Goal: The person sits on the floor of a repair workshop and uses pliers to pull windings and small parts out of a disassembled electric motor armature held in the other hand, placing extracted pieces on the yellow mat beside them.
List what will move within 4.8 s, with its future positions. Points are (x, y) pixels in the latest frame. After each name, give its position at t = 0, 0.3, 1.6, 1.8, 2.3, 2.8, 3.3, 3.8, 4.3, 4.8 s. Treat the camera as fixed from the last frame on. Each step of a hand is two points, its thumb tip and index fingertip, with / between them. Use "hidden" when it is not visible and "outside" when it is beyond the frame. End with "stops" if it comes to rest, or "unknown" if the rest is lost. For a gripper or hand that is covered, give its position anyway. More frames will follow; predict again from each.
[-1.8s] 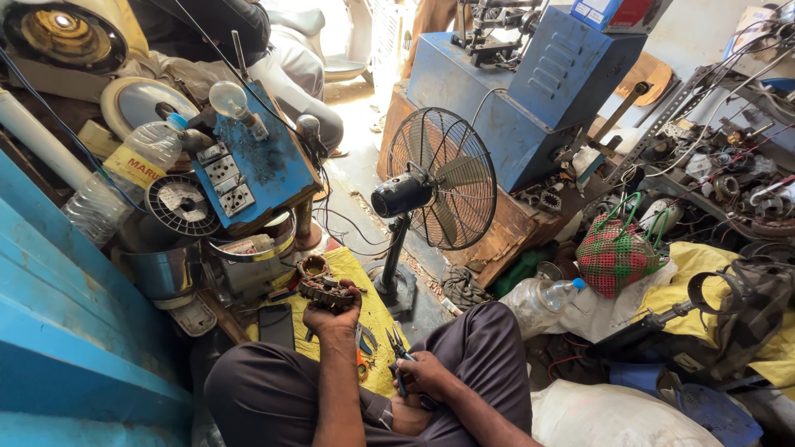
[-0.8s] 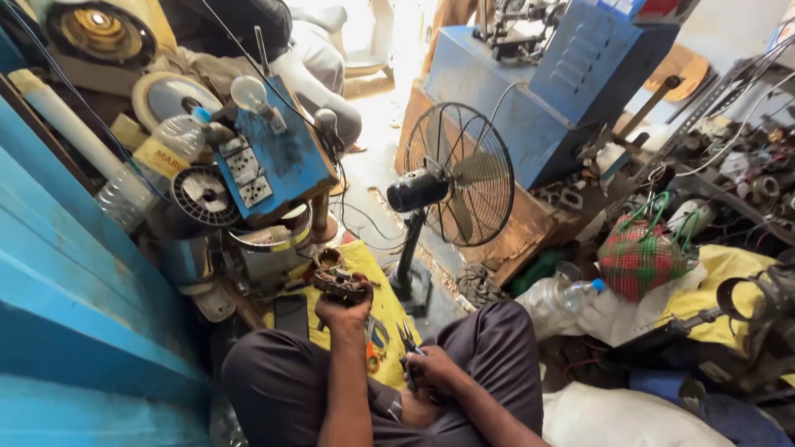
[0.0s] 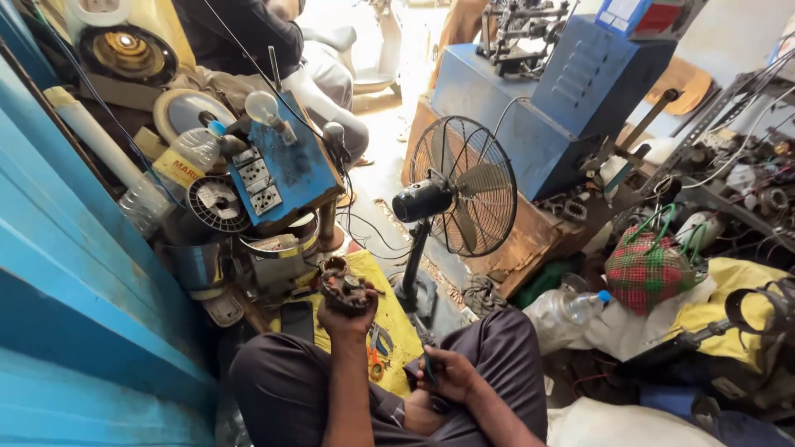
left hand: (329, 288)/(344, 272) (330, 297)/(342, 284) (328, 301)/(351, 286) (334, 299)/(350, 288) (335, 298)/(353, 286) (336, 297)/(352, 283) (334, 296)/(351, 282) (336, 295)/(350, 278) (327, 300)/(347, 283) (334, 294)/(358, 281)
right hand: (428, 346)/(422, 360) (424, 354)/(421, 368) (422, 361)/(423, 367) stops

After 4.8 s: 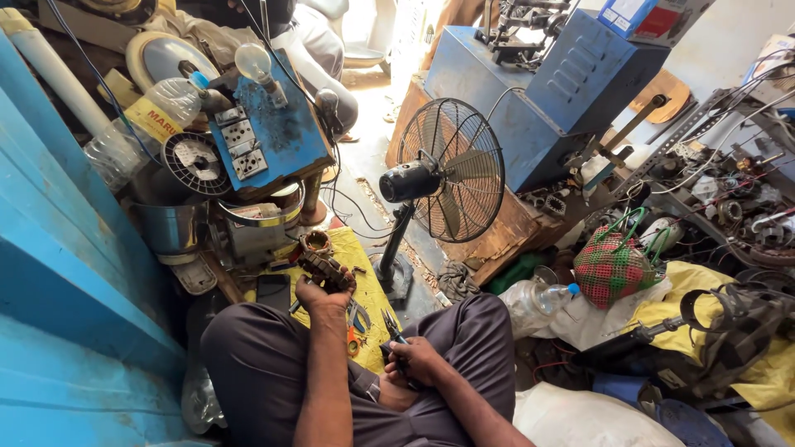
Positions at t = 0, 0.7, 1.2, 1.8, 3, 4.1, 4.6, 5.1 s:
round motor armature with shaft: (325, 269) (329, 268) (338, 274) (340, 271) (361, 277) (365, 271) (353, 276) (325, 268)
blue-handled long-nose pliers: (395, 338) (400, 342) (416, 349) (404, 314) (393, 316) (397, 309) (384, 315) (356, 291)
left hand: (304, 273)/(331, 260) (310, 269)/(327, 257) (320, 275)/(337, 260) (322, 263)/(347, 251) (328, 276)/(368, 249) (342, 261)/(370, 250) (373, 266)/(359, 253) (328, 256)/(310, 247)
right hand: (391, 342)/(394, 351) (398, 341)/(401, 349) (412, 333)/(410, 340) (412, 326)/(400, 332) (407, 322)/(407, 339) (417, 317)/(421, 340) (386, 318)/(390, 319) (372, 300)/(372, 301)

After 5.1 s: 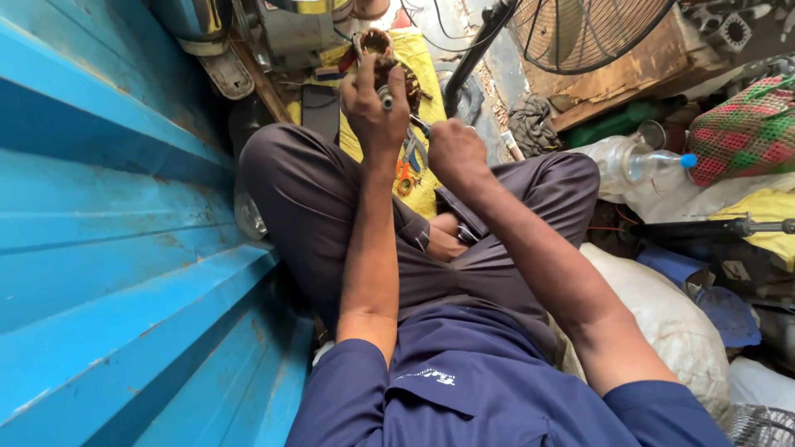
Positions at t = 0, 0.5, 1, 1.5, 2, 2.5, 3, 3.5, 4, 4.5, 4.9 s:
round motor armature with shaft: (393, 87) (379, 93) (388, 86) (387, 88) (372, 86) (409, 99) (403, 100) (396, 97) (402, 101) (399, 101) (390, 98)
blue-handled long-nose pliers: (424, 127) (422, 120) (433, 128) (418, 132) (436, 117) (481, 160) (483, 146) (426, 206) stops
left hand: (399, 70)/(377, 51) (369, 67)/(357, 62) (354, 64)/(359, 60) (401, 71)/(387, 55) (337, 69)/(343, 62) (388, 90)/(428, 76) (367, 87)/(408, 75) (356, 88)/(392, 79) (364, 88)/(392, 79) (360, 88)/(387, 80) (353, 94)/(393, 75)
right hand: (439, 142)/(438, 142) (442, 129)/(444, 131) (432, 144)/(427, 147) (428, 143)/(429, 140) (459, 135)/(461, 132) (487, 181)/(474, 179) (478, 160)/(471, 165) (424, 167)/(435, 148) (421, 123)/(424, 107) (453, 104)/(453, 99) (438, 114)/(434, 100)

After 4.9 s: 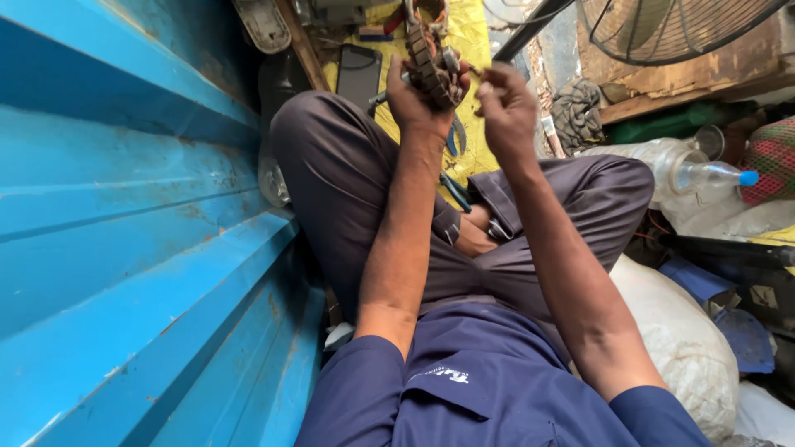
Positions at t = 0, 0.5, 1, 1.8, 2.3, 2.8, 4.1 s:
round motor armature with shaft: (432, 65) (432, 64) (429, 63) (434, 65) (430, 68) (427, 58) (456, 30)
blue-handled long-nose pliers: (455, 190) (455, 190) (455, 190) (455, 190) (454, 174) (517, 124) (520, 103)
left hand: (391, 56)/(439, 39) (406, 54)/(448, 37) (401, 61)/(439, 39) (406, 61)/(448, 38) (406, 67)/(444, 41) (390, 55)/(435, 27) (430, 9)/outside
right hand: (483, 89)/(481, 72) (476, 86)/(476, 81) (465, 91)/(476, 66) (459, 112)/(466, 103) (450, 183)/(462, 173) (515, 154)/(501, 153) (529, 131)/(513, 137)

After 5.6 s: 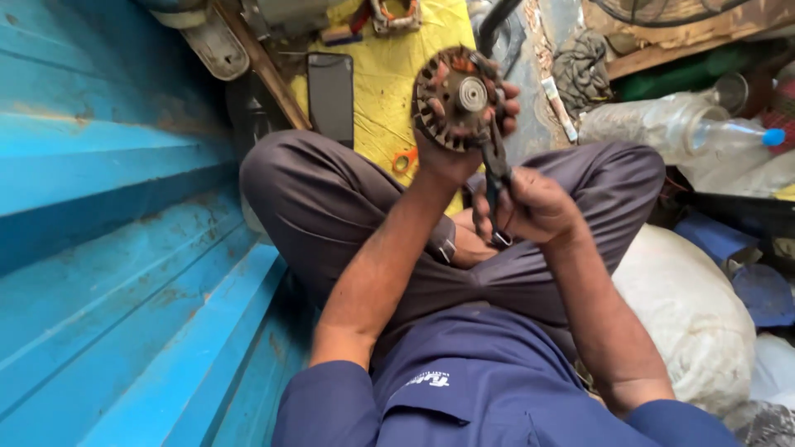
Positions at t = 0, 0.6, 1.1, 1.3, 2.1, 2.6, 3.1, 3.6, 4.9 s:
round motor armature with shaft: (458, 98) (471, 85) (435, 80) (428, 80) (429, 86) (437, 87) stops
blue-handled long-nose pliers: (496, 171) (486, 149) (461, 130) (470, 145) (514, 141) (505, 147) (465, 175) (458, 175) (484, 183)
left hand: (428, 80)/(493, 80) (435, 49)/(451, 48) (426, 48)/(405, 40) (388, 43)/(400, 36) (390, 67)/(428, 57) (401, 65)/(436, 60) (397, 60)/(441, 56) (393, 64)/(427, 57) (397, 62)/(433, 48)
right hand: (522, 181)/(508, 207) (477, 168)/(481, 181) (463, 147)/(475, 157) (471, 148)/(481, 150) (491, 156)/(493, 158) (486, 173)/(487, 175) (485, 197)/(462, 201) (464, 182)/(450, 193) (507, 203)/(487, 215)

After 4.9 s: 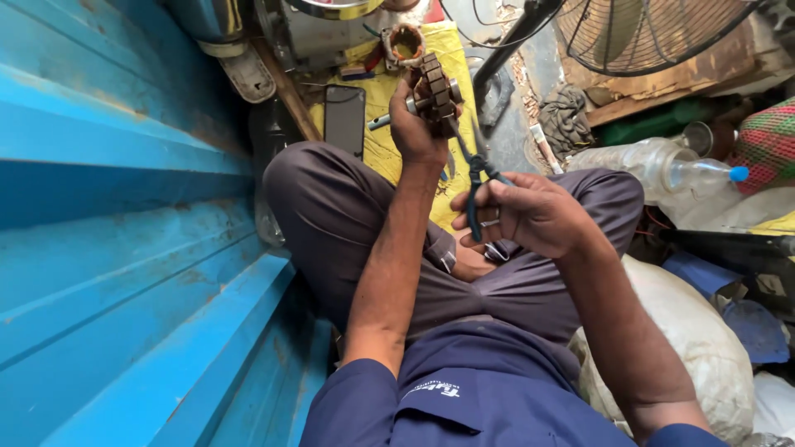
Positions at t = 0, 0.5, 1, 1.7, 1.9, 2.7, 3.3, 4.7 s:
round motor armature with shaft: (437, 96) (437, 99) (427, 96) (436, 97) (443, 99) (457, 122) (502, 147) (467, 109)
blue-handled long-nose pliers: (478, 170) (467, 169) (485, 187) (499, 169) (497, 161) (491, 192) (504, 208) (497, 157)
left hand: (402, 78)/(432, 66) (400, 81)/(428, 63) (399, 79)/(436, 65) (416, 84)/(467, 73) (421, 85)/(473, 72) (430, 116)/(487, 84) (472, 124)/(542, 124) (440, 81)/(445, 69)
right hand: (499, 184)/(481, 197) (493, 176)/(483, 196) (493, 205)/(474, 206) (506, 189)/(492, 193) (496, 185)/(492, 194) (512, 206)/(493, 222) (524, 226)/(501, 252) (491, 170)/(483, 173)

